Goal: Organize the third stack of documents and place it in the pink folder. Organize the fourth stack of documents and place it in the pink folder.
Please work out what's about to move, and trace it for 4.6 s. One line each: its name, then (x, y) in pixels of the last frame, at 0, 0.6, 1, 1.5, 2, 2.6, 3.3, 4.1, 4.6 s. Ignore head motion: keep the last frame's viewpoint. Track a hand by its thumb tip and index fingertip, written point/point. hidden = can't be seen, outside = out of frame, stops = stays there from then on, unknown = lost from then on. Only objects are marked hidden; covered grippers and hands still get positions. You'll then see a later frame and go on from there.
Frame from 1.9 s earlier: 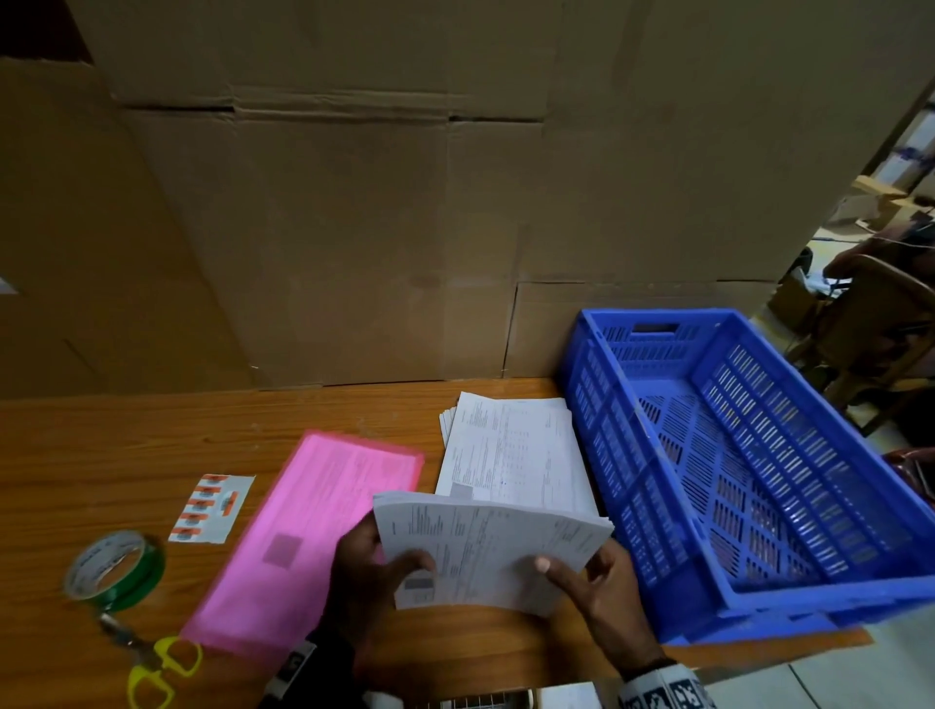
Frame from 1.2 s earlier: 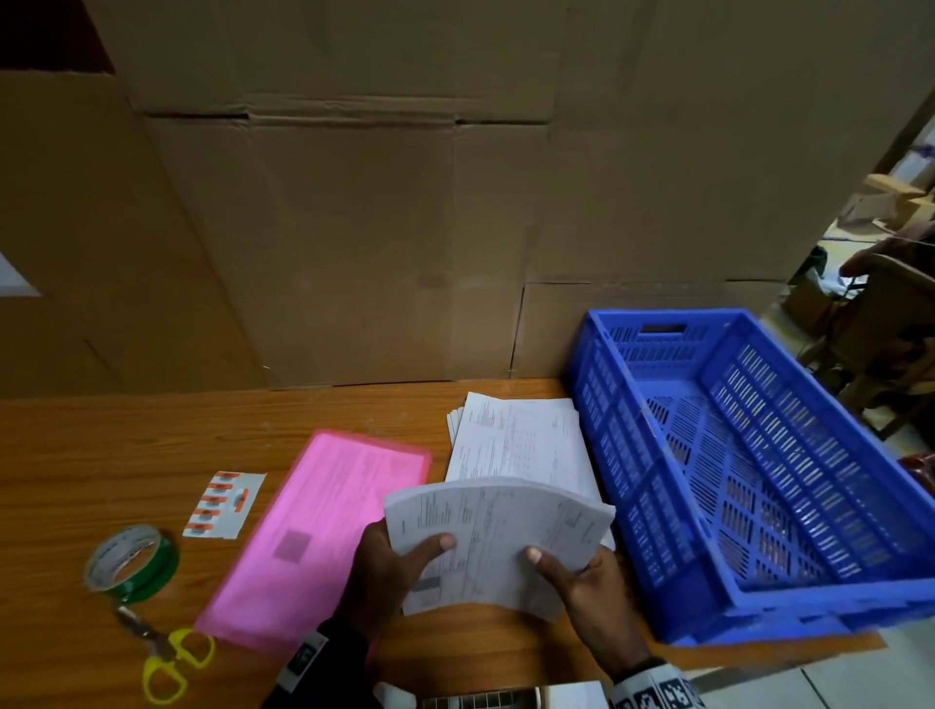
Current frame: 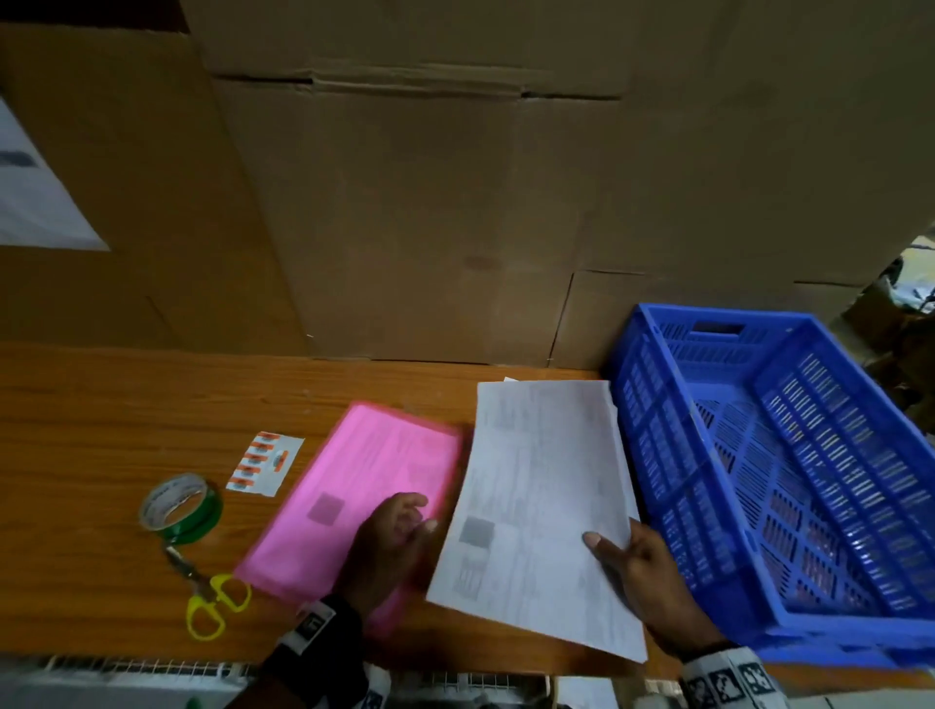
pink plastic folder: (355, 504) (353, 500) (342, 490) (341, 490) (343, 491) (340, 489) (342, 488) (326, 482) (343, 478)
squared stack of printed documents: (541, 509) (551, 537) (485, 559) (453, 511) (428, 532) (424, 523) (406, 504) (396, 482) hidden
left hand: (433, 524)/(427, 506) (379, 550)/(388, 522) (338, 537)/(358, 514) (346, 578)/(369, 544) (351, 590)/(392, 542) (367, 565)/(397, 509) (356, 552)/(388, 502) (367, 521)/(383, 498) (414, 449)/(429, 446)
right hand: (578, 524)/(581, 516) (582, 572)/(583, 550) (526, 562)/(520, 550) (487, 524)/(489, 518) (445, 530)/(443, 523) (443, 535)/(437, 533) (398, 523)/(394, 535) (390, 513)/(391, 532) (581, 508)/(593, 514)

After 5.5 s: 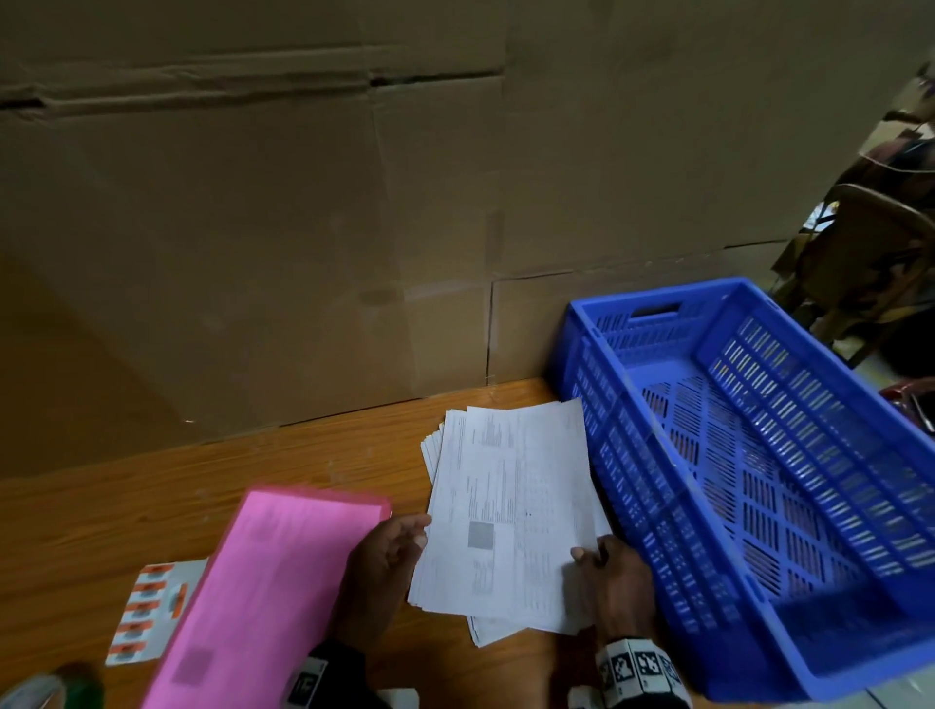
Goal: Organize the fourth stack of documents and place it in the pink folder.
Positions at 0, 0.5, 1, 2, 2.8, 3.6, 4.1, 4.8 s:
loose bunch of printed documents: (507, 515) (510, 516) (505, 513) (483, 505) (438, 499) (422, 501) (372, 533) (366, 517)
white printed sheet: hidden hidden hidden hidden (549, 501) (545, 499) (478, 485) (373, 517)
left hand: (420, 537)/(429, 521) (414, 535)/(424, 521) (418, 534)/(427, 518) (445, 509)/(424, 469) (398, 521)/(405, 483) (374, 518)/(379, 475) (368, 504)/(385, 482) (337, 550)/(347, 517)
right hand: (574, 545)/(590, 564) (584, 547)/(596, 546) (586, 543)/(595, 543) (549, 545)/(573, 557) (554, 544)/(589, 524) (596, 520)/(598, 529) (555, 506)/(548, 514) (551, 549)/(577, 541)

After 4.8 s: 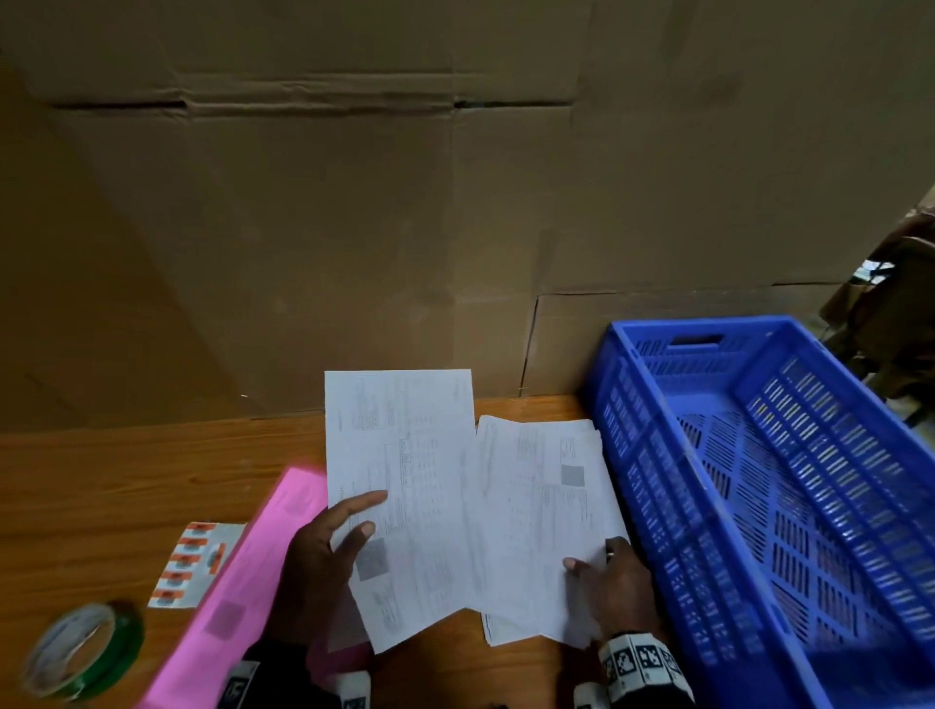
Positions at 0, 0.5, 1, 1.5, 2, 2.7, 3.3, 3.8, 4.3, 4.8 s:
loose bunch of printed documents: (402, 497) (401, 512) (410, 497) (411, 513) (446, 505) (391, 528) (404, 508) (451, 493) (415, 483) (404, 480)
white printed sheet: (544, 519) (540, 520) (555, 515) (585, 470) (456, 502) (395, 529) (408, 509) hidden hidden hidden
white printed sheet: hidden hidden hidden hidden (576, 483) (540, 522) (564, 478) (461, 483) (417, 478) (404, 477)
printed sheet with round stamp: hidden hidden hidden hidden hidden hidden hidden (583, 474) (583, 474) (546, 519)
left hand: (375, 522)/(386, 492) (369, 512)/(383, 483) (384, 499)/(394, 474) (378, 498)/(394, 473) (422, 506)/(414, 494) (369, 510)/(333, 445) (379, 496)/(392, 460) (392, 500)/(413, 482) (380, 498)/(319, 429) (372, 500)/(320, 433)
right hand: (570, 560)/(597, 557) (604, 555)/(605, 557) (593, 546)/(605, 564) (635, 521)/(635, 524) (523, 518)/(524, 520) (588, 548)/(595, 554) (635, 508)/(637, 509) (532, 516)/(561, 536) (541, 541)/(578, 526) (597, 553)/(606, 563)

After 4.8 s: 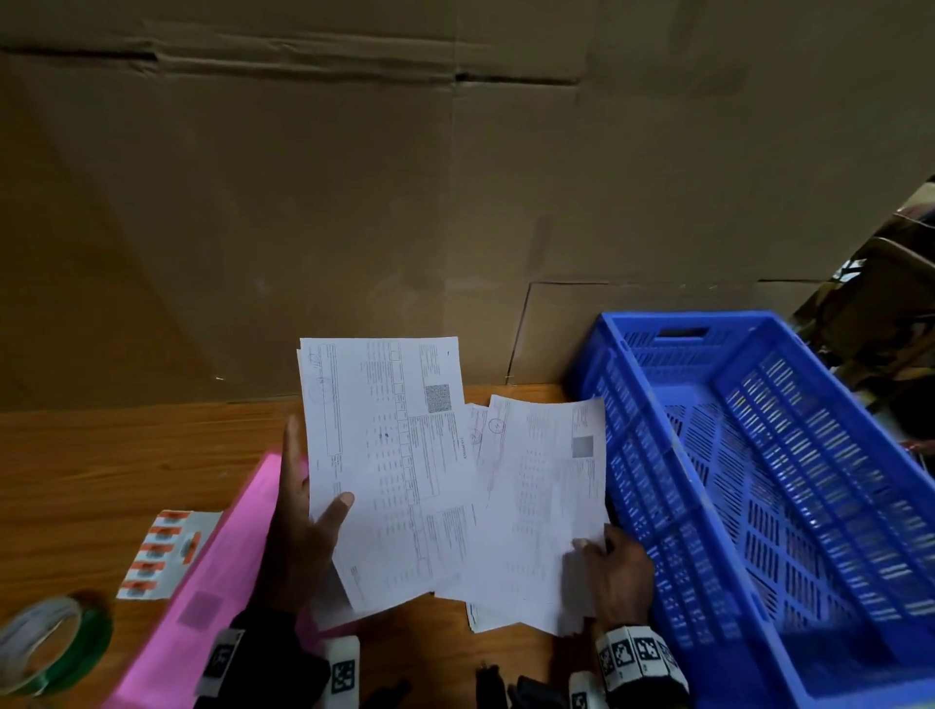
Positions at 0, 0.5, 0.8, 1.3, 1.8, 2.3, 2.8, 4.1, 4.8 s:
loose bunch of printed documents: (392, 471) (395, 473) (386, 478) (376, 480) (423, 480) (393, 476) (388, 482) (391, 490) (389, 491)
printed sheet with round stamp: (533, 509) (555, 433) (544, 388) (568, 333) (429, 470) (396, 473) (391, 480) hidden hidden
printed sheet with round stamp: hidden hidden hidden hidden (564, 469) (564, 469) (530, 506) (398, 486) (397, 487)
left hand: (358, 490)/(303, 421) (354, 485)/(370, 457) (363, 480)/(376, 454) (368, 479)/(385, 457) (388, 488)/(386, 475) (365, 487)/(314, 413) (351, 493)/(336, 425) (353, 491)/(321, 421) (342, 494)/(363, 462)
right hand: (580, 541)/(588, 551) (614, 494)/(618, 495) (618, 465)/(620, 469) (607, 449)/(602, 433) (504, 502)/(511, 522) (550, 558)/(576, 539) (589, 531)/(597, 536) (553, 548)/(584, 531) (600, 523)/(601, 532)

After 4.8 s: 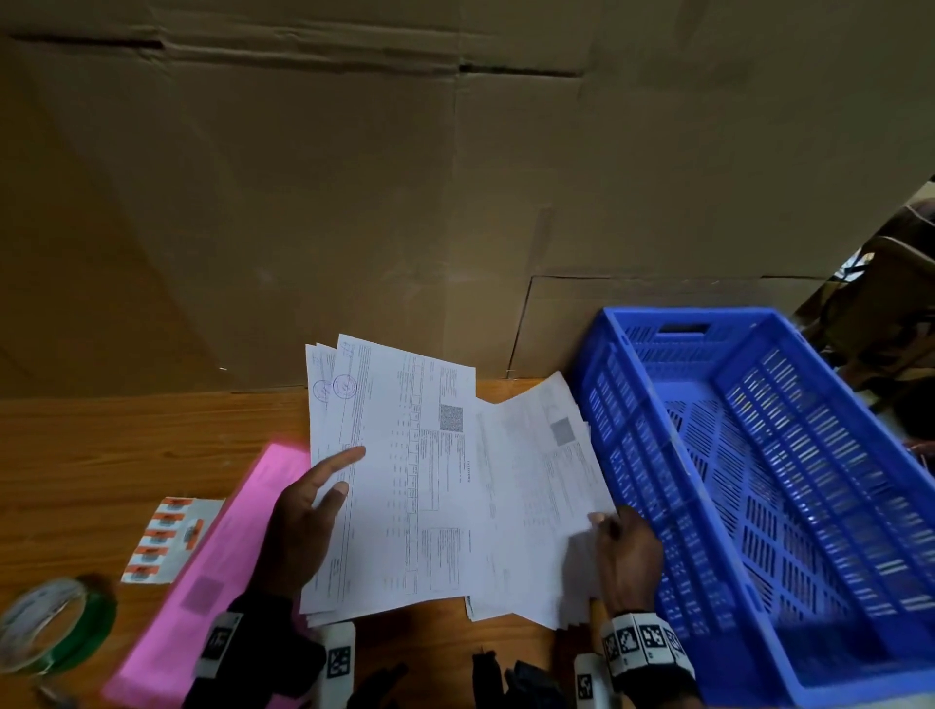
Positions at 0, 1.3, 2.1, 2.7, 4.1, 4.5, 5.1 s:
loose bunch of printed documents: (390, 479) (388, 473) (376, 481) (378, 481) (385, 477) (372, 478) (359, 485)
white printed sheet: (533, 497) (399, 473) (379, 478) (379, 481) hidden hidden hidden
printed sheet with green sticker: hidden (528, 501) (528, 501) (572, 414) (388, 472) (376, 473) (366, 478)
white printed sheet: hidden hidden hidden hidden (529, 500) (525, 501) (502, 431)
left hand: (344, 482)/(364, 451) (358, 471)/(333, 439) (350, 472)/(290, 406) (348, 471)/(360, 449) (342, 463)/(272, 401) (333, 471)/(297, 410) (350, 470)/(369, 448)
right hand: (598, 515)/(600, 524) (533, 482)/(533, 498) (571, 540)/(594, 540) (635, 477)/(625, 507) (581, 522)/(591, 535) (595, 522)/(600, 523) (576, 444)/(575, 454)

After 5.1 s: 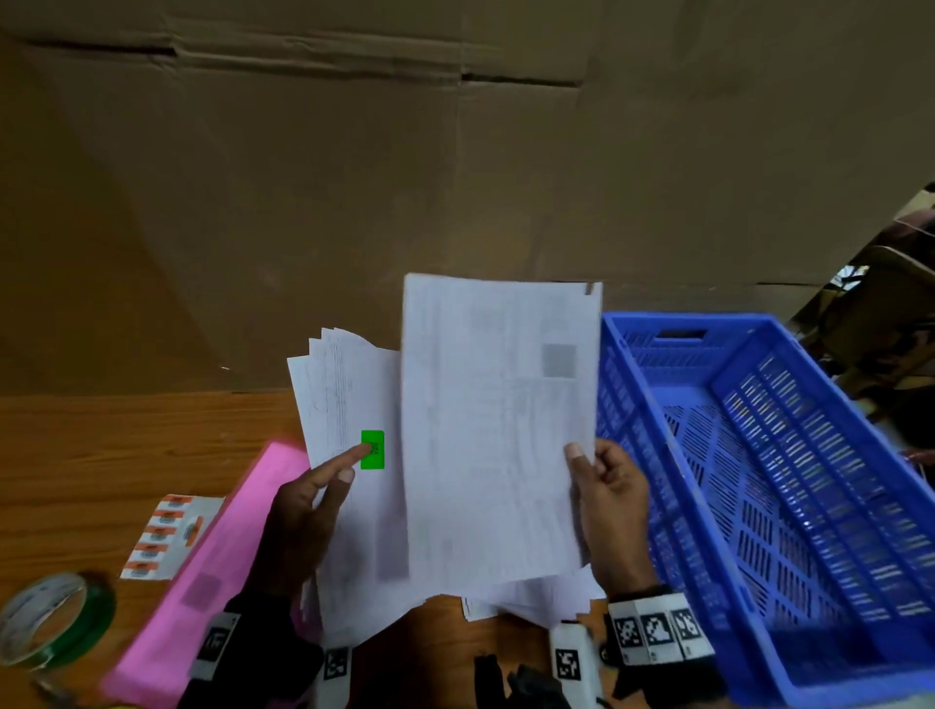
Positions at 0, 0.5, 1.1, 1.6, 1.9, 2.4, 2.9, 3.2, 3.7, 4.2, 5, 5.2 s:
white printed sheet: (500, 431) (386, 480) (371, 477) (360, 482) (354, 485) hidden hidden hidden hidden hidden hidden hidden
white printed sheet: hidden (524, 499) (523, 507) (520, 505) (526, 502) (463, 441) (385, 484) (377, 480) (368, 488) hidden hidden hidden
printed sheet with green sticker: hidden hidden hidden hidden hidden hidden (527, 505) (527, 505) (541, 500) (490, 412) (367, 474) (373, 478)
left hand: (349, 467)/(368, 446) (339, 472)/(311, 429) (328, 469)/(323, 420) (328, 472)/(342, 444) (328, 477)/(345, 450) (343, 463)/(368, 447) (353, 485)/(331, 449) (347, 481)/(278, 408) (354, 485)/(350, 440) (353, 462)/(380, 447) (323, 494)/(307, 465) (327, 496)/(313, 464)
right hand: (573, 445)/(571, 454) (515, 495)/(533, 497) (587, 522)/(586, 531) (592, 519)/(594, 523) (593, 508)/(604, 512) (550, 454)/(556, 447) (554, 534)/(578, 533) (565, 546)/(603, 522) (604, 531)/(619, 538) (577, 451)/(563, 467) (554, 536)/(599, 518) (568, 534)/(588, 521)

